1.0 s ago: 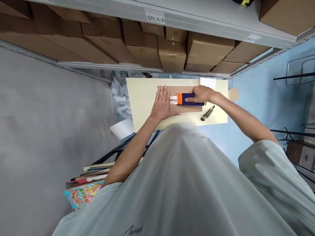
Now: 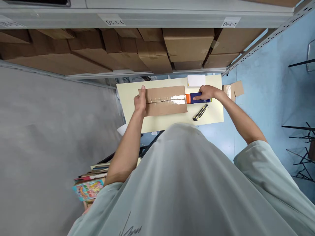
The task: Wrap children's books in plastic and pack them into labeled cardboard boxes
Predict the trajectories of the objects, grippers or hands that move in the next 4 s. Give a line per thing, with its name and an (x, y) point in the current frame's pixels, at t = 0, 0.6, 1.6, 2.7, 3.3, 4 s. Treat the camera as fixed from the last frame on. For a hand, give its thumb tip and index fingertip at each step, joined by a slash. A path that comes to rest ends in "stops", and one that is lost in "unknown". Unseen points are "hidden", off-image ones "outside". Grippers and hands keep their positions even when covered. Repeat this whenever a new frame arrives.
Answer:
taped cardboard box with white label: (158, 99) (154, 96) (159, 104) (156, 112) (151, 116) (153, 114)
orange and blue tape dispenser: (198, 98) (192, 107) (202, 103) (193, 105) (199, 90) (195, 98)
right hand: (192, 101)/(201, 99) (187, 114)/(192, 111) (203, 108)/(202, 107) (190, 111)/(193, 108) (195, 95)/(199, 94) (195, 103)/(196, 98)

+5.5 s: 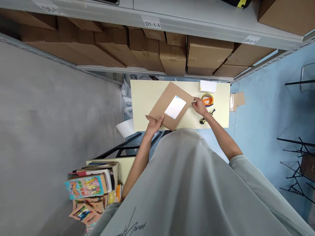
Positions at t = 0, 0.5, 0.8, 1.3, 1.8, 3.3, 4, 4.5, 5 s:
taped cardboard box with white label: (171, 106) (165, 101) (166, 102) (162, 102) (164, 98) (168, 108) (173, 105) (170, 103) (168, 105)
left hand: (162, 115)/(144, 113) (159, 99)/(143, 88) (160, 100)/(144, 89) (169, 105)/(150, 92) (167, 103)/(147, 94) (158, 110)/(153, 107) (158, 103)/(157, 104) (156, 112)/(151, 100) (148, 102)/(151, 98)
right hand: (194, 102)/(190, 98) (183, 119)/(183, 118) (188, 117)/(185, 113) (187, 106)/(185, 102) (183, 117)/(182, 116) (183, 114)/(184, 109) (188, 99)/(191, 105) (183, 115)/(186, 114) (183, 109)/(184, 105)

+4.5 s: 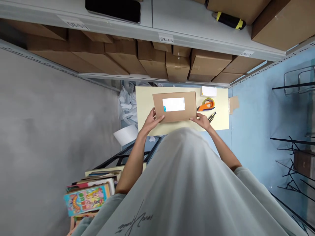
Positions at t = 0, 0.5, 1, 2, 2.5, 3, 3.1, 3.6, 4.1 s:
taped cardboard box with white label: (175, 107) (174, 109) (185, 105) (242, 121) (235, 114) (228, 108) (228, 108) (228, 108) hidden
left hand: (164, 115)/(158, 105) (159, 106)/(159, 103) (164, 108)/(167, 104) (242, 112)/(241, 110) (237, 105)/(237, 103) (240, 103)/(238, 100) (239, 105)/(235, 101) (222, 114)/(210, 111) (161, 160)/(156, 151)
right hand: (190, 118)/(192, 117) (190, 112)/(190, 109) (210, 120)/(204, 117) (255, 131)/(248, 132) (241, 121)/(236, 123) (241, 118)/(237, 119) (243, 116)/(238, 118) (234, 109)/(225, 109) (181, 143)/(178, 138)

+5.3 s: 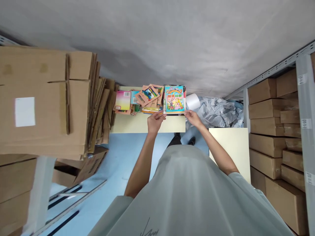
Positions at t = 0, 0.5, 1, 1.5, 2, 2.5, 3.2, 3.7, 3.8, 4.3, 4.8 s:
blue illustrated children's storybook: (174, 99) (174, 100) (203, 112) (244, 168) (255, 182) (257, 180) (263, 183) (261, 184) (261, 184) (261, 187) (260, 190)
left hand: (167, 114)/(163, 112) (166, 106)/(166, 105) (190, 109)/(190, 109) (236, 154)/(231, 149) (252, 172)/(244, 164) (260, 180)/(253, 170) (262, 172)/(257, 167) (257, 172)/(257, 169) (259, 172)/(258, 169) (265, 177)/(263, 169) (260, 178)/(261, 172)
right hand: (184, 114)/(183, 113) (179, 109)/(182, 111) (205, 122)/(206, 127) (244, 183)/(236, 182) (257, 199)/(247, 194) (265, 196)/(255, 187) (274, 200)/(261, 194) (275, 204)/(263, 197) (275, 205)/(263, 197) (273, 208)/(261, 200) (273, 213)/(261, 204)

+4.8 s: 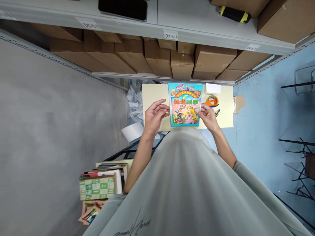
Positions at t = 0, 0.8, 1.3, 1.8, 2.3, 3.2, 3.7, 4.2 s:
blue illustrated children's storybook: (185, 105) (186, 108) (184, 107) (181, 107) (171, 94) (163, 104) (166, 103) (187, 106)
thin orange booklet: hidden hidden hidden (191, 98) (180, 106) (179, 107) (179, 105) hidden
left hand: (167, 110)/(165, 101) (169, 112)/(167, 106) (169, 111)/(167, 107) (173, 112)/(170, 107) (182, 114)/(179, 112) (171, 108)/(173, 106) (176, 108)/(177, 106) (174, 106)/(173, 100)
right hand: (194, 111)/(196, 110) (195, 116)/(198, 113) (192, 116)/(196, 114) (188, 113)/(190, 113) (176, 120)/(176, 114) (190, 107)/(191, 107) (186, 106)/(188, 102) (192, 103)/(188, 104)

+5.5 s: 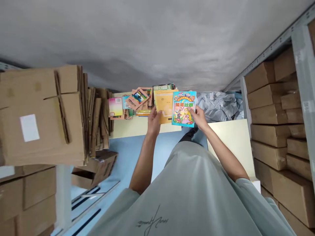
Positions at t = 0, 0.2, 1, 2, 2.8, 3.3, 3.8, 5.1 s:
blue illustrated children's storybook: (184, 109) (174, 104) (241, 147) hidden (268, 197) (268, 198) (270, 202) (269, 204)
thin orange booklet: (165, 106) (158, 102) (160, 105) stops
left hand: (164, 109)/(163, 105) (155, 102)/(154, 101) (239, 143)/(231, 140) (266, 187)/(258, 175) (259, 183)/(259, 177) (266, 192)/(264, 183) (268, 195)/(267, 186) (266, 195)/(266, 186)
right hand: (187, 107)/(187, 107) (176, 102)/(178, 103) (246, 155)/(241, 150) unknown

